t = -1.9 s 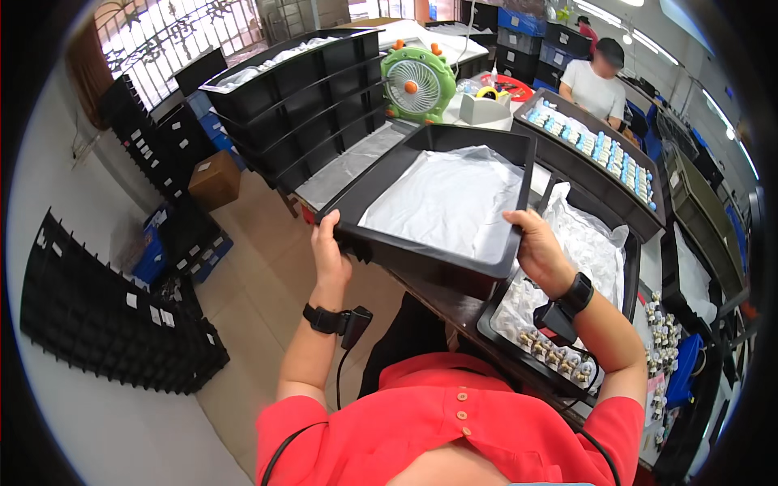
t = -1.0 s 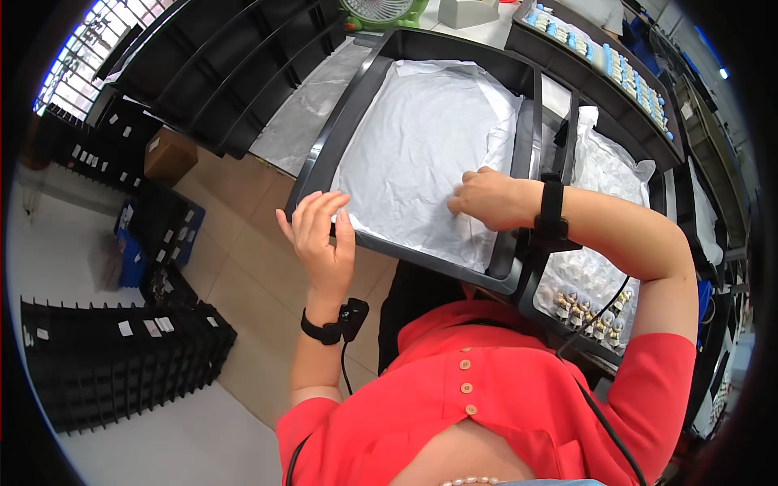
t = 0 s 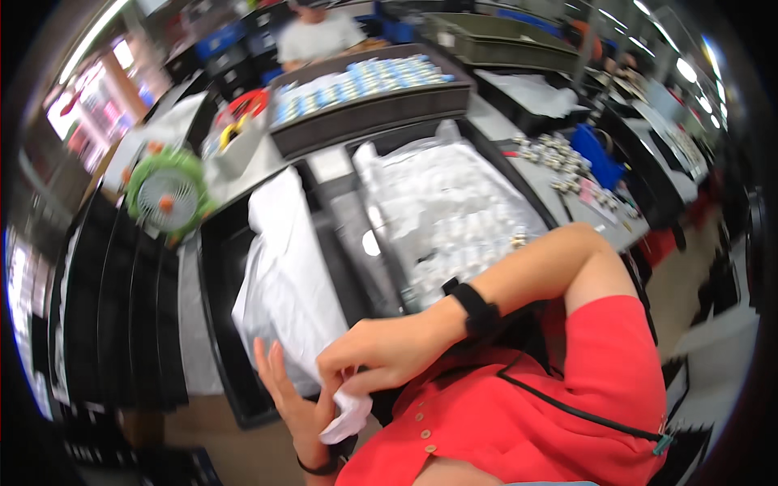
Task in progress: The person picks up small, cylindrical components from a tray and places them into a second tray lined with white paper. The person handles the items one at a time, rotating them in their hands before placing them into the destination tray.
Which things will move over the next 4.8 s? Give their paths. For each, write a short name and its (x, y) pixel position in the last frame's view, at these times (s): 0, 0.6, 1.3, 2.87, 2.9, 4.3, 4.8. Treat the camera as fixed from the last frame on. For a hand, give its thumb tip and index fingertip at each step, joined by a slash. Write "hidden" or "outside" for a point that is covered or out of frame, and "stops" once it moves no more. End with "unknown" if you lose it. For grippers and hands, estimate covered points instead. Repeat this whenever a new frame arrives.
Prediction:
white paper sheet: (295, 298) (470, 275) (615, 138) (623, 138) stops
white paper sheet: (535, 94) (535, 94) (535, 94) (312, 159) (295, 168) (302, 301) (293, 293)
left hand: (333, 371)/(276, 345) (491, 300)/(509, 273) (425, 290)/(428, 266) (255, 250)/(235, 233) (242, 276)/(221, 260) (298, 237)/(273, 227) (373, 278)/(339, 246)
right hand: (349, 392)/(343, 388) (453, 283)/(406, 255) (616, 166)/(617, 161) (408, 221)/(401, 215) (390, 221)/(386, 216) (353, 284)/(341, 267) (452, 219)/(425, 203)

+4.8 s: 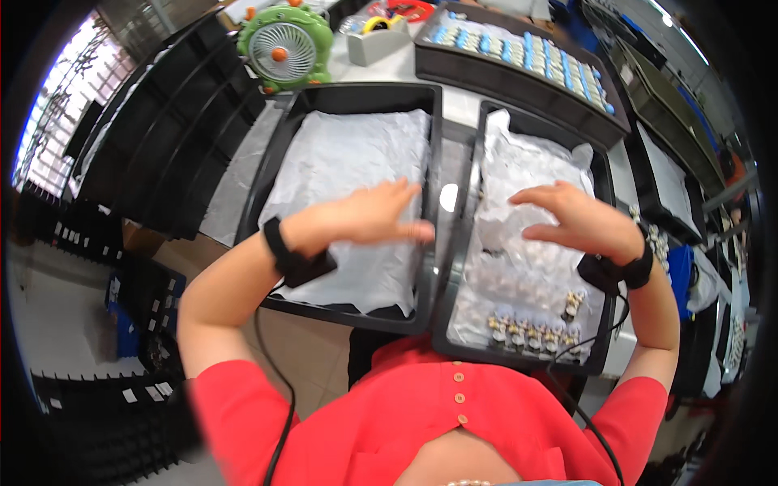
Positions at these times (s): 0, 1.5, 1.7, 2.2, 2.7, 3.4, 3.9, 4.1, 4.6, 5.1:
small white-haired figurine: (573, 305) (572, 299) (580, 287) (524, 227) (517, 211) (500, 213) stops
left hand: (427, 239)/(414, 188) (391, 343)/(424, 293) (402, 342)/(424, 280) unknown
right hand: (532, 237)/(517, 204) (571, 312)/(571, 284) (577, 298)/(577, 268) (518, 237)/(521, 201) (515, 225)/(508, 186) (496, 250)/(494, 194) (502, 248)/(499, 190) (499, 248)/(500, 191) (502, 244)/(505, 186) (502, 241)/(500, 185)

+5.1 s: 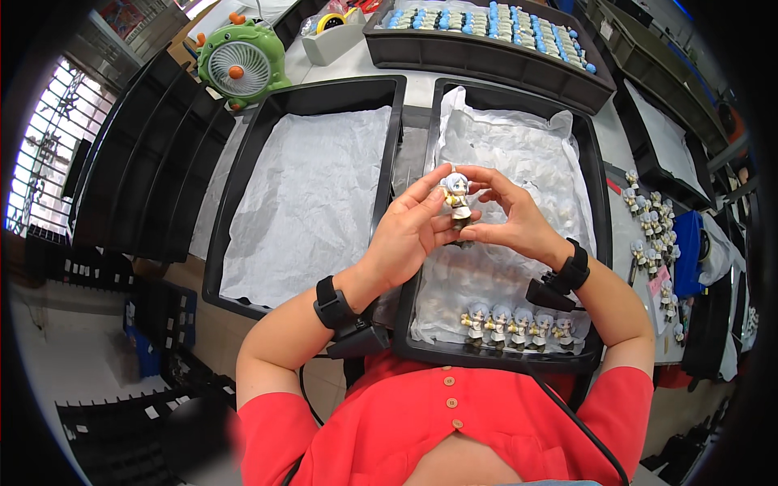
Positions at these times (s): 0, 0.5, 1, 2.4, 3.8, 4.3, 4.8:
small white-haired figurine: (457, 199) (462, 199) (459, 204) (469, 206) (459, 199) (451, 196) (336, 104)
left hand: (437, 187)/(451, 166) (443, 185)/(453, 171) (450, 190)/(447, 173) (454, 192)/(477, 177) (438, 185)/(457, 162) (428, 177)/(450, 172) (349, 93)/(349, 87)
right hand: (467, 233)/(460, 170) (477, 225)/(457, 172) (470, 237)/(458, 174) (461, 253)/(466, 178) (480, 212)/(465, 169) (474, 218)/(459, 178) (483, 205)/(470, 170)

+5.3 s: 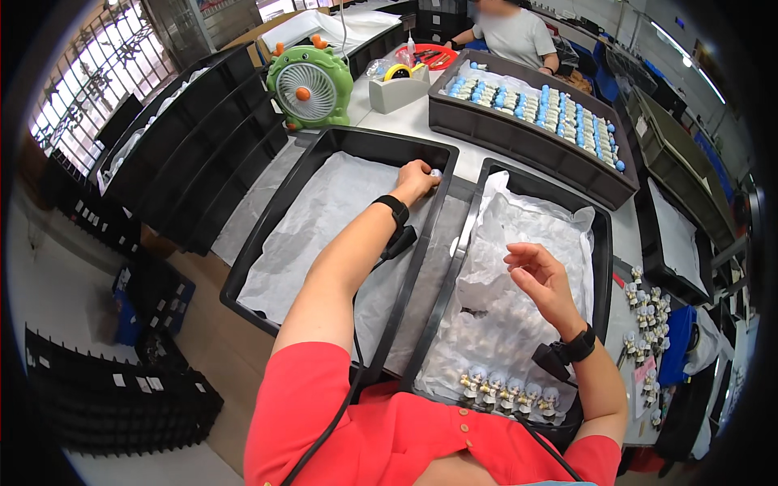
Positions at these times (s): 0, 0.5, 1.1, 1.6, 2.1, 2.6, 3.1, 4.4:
small white-haired figurine: (470, 384) (470, 384) (473, 383) (491, 306) (495, 292) (492, 278) stops
left hand: (438, 180)/(427, 172) (428, 175)/(423, 175) (430, 174)/(418, 166) (480, 267)/(494, 229) (494, 287)/(500, 259) (487, 274)/(491, 247) (482, 271)/(484, 252) (487, 266)/(501, 253)
right hand: (513, 273)/(509, 249) (503, 286)/(498, 272) (480, 385)/(477, 363) (497, 313)/(499, 285) (501, 292)/(497, 262) (493, 316)/(495, 247) (492, 312)/(495, 249) (483, 311)/(494, 249)

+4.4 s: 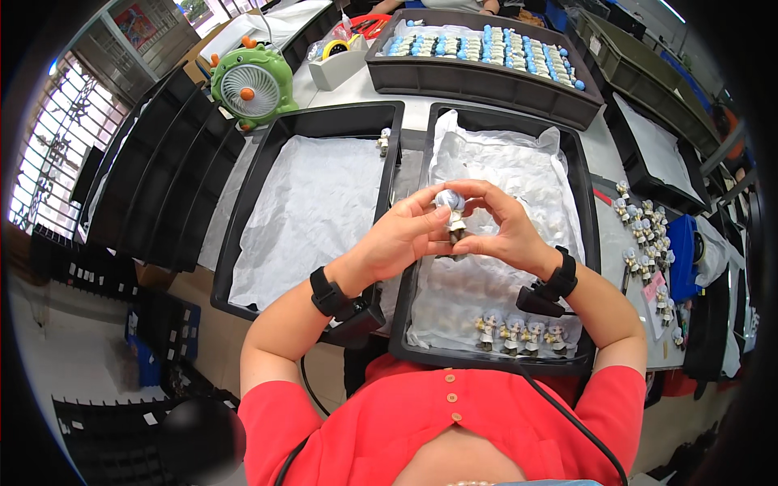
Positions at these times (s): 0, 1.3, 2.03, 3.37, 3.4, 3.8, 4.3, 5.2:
small white-haired figurine: (452, 216) (377, 138) (372, 142) stops
small white-haired figurine: (487, 330) (487, 330) (482, 335) (464, 231) (466, 230) (459, 224) (455, 222) (458, 207)
left hand: (447, 202)/(464, 189) (381, 138)/(371, 132) (461, 203)/(467, 180) (459, 227)/(468, 198) (459, 228)/(467, 197) (458, 231)/(458, 191) (457, 229)/(457, 189) (446, 205)/(460, 182)
right hand: (459, 251)/(454, 186) (479, 203)/(476, 189) (502, 329)/(484, 310) (474, 229)/(466, 198) (473, 228)/(466, 197) (470, 234)/(468, 196) (461, 258)/(463, 194) (462, 246)/(466, 177)

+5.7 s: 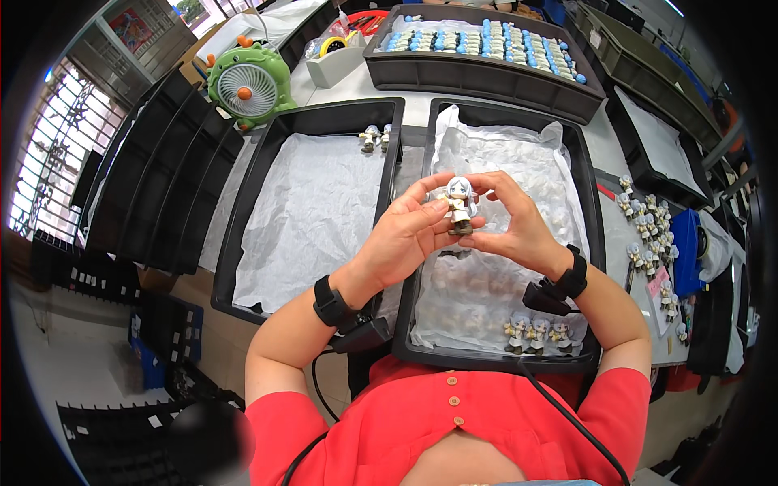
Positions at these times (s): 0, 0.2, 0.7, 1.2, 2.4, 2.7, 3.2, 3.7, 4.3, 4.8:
small white-haired figurine: (459, 204) (458, 212) (456, 217) (459, 216) (360, 138) stops
small white-haired figurine: (517, 333) (517, 333) (517, 333) (517, 333) (517, 333) (517, 333) (516, 334) (507, 305) (460, 212) (458, 207)
left hand: (443, 199)/(458, 176) (446, 197)/(461, 185) (443, 193)/(474, 191) (444, 192)/(474, 189) (359, 135)/(354, 130) (354, 129)/(343, 116) (517, 322)/(526, 299) (501, 306)/(507, 278) (454, 218)/(454, 183) (450, 217)/(451, 179)
right hand: (466, 239)/(467, 181) (470, 235)/(471, 185) (477, 210)/(469, 186) (480, 205)/(467, 189) (489, 196)/(483, 188) (481, 193)/(479, 188) (528, 134)/(522, 131) (503, 156)/(498, 151) (476, 208)/(453, 224) (479, 204)/(456, 215)

